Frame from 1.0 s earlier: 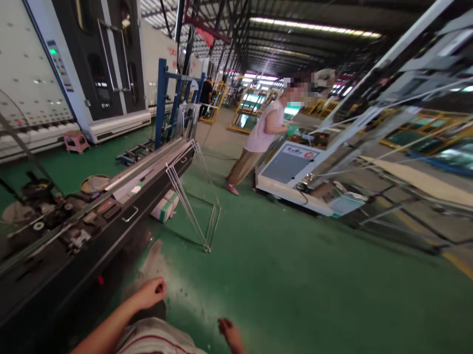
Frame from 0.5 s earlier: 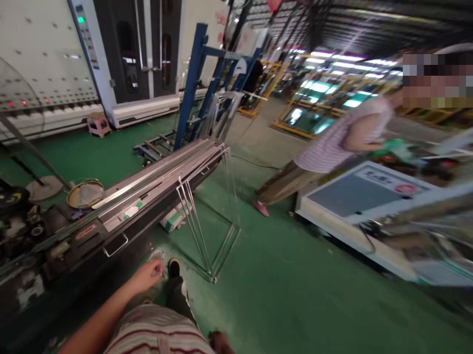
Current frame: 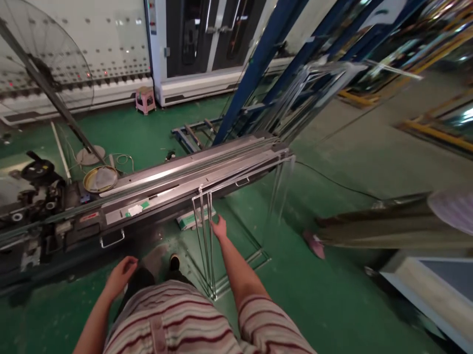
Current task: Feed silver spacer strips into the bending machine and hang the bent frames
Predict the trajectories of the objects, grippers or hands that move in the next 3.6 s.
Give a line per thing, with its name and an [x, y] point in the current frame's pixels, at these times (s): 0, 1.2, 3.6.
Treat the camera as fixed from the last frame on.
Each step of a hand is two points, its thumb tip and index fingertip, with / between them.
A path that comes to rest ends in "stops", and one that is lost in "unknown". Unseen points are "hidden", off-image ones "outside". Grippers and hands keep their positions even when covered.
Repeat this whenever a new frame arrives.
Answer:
rectangular silver spacer frame: [240, 221] [226, 226] [175, 179]
left hand: [136, 264]/[137, 263] [203, 225]/[202, 227] [115, 168]/[94, 161]
right hand: [213, 222]/[216, 217] [182, 278]/[185, 275] [212, 163]/[220, 160]

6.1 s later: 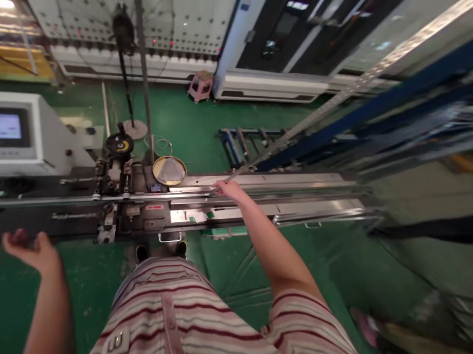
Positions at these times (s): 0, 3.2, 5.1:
rectangular silver spacer frame: [148, 197] [224, 197] [27, 203]
left hand: [49, 239]/[16, 236] [162, 187]/[151, 170] [18, 262]/[7, 259]

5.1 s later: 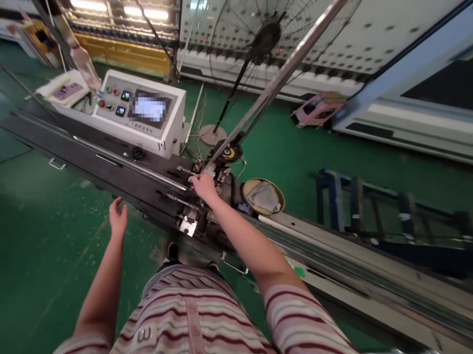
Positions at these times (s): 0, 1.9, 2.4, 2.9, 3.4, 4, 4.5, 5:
rectangular silver spacer frame: [152, 165] [350, 264] [258, 216] [266, 217] [253, 211] [202, 193] [152, 172] [148, 163]
left hand: [127, 205]/[121, 199] [278, 209]/[277, 184] [186, 170]/[178, 150] unknown
right hand: [190, 178]/[187, 182] [438, 300]/[445, 306] [332, 250]/[334, 256] [372, 263]/[392, 264] [402, 253]/[388, 254] [283, 218]/[277, 222] [211, 189]/[206, 192] [196, 177]/[190, 180]

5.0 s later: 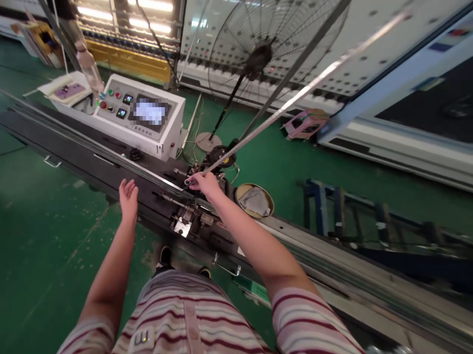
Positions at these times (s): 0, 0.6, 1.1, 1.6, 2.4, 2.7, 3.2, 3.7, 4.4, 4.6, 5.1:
rectangular silver spacer frame: [148, 162] [306, 237] outside [385, 280] [226, 206] [207, 194] [169, 181] [159, 207] [134, 270] [155, 321] outside
left hand: [138, 188]/[127, 180] [251, 206]/[217, 184] [335, 236]/[310, 206] [296, 222]/[287, 195] [166, 165]/[157, 147] [140, 153]/[133, 133] [136, 204]/[119, 197] [128, 226]/[120, 220] [126, 284]/[117, 270] outside/[144, 325] outside
right hand: [193, 178]/[188, 181] [404, 238]/[391, 224] outside unknown

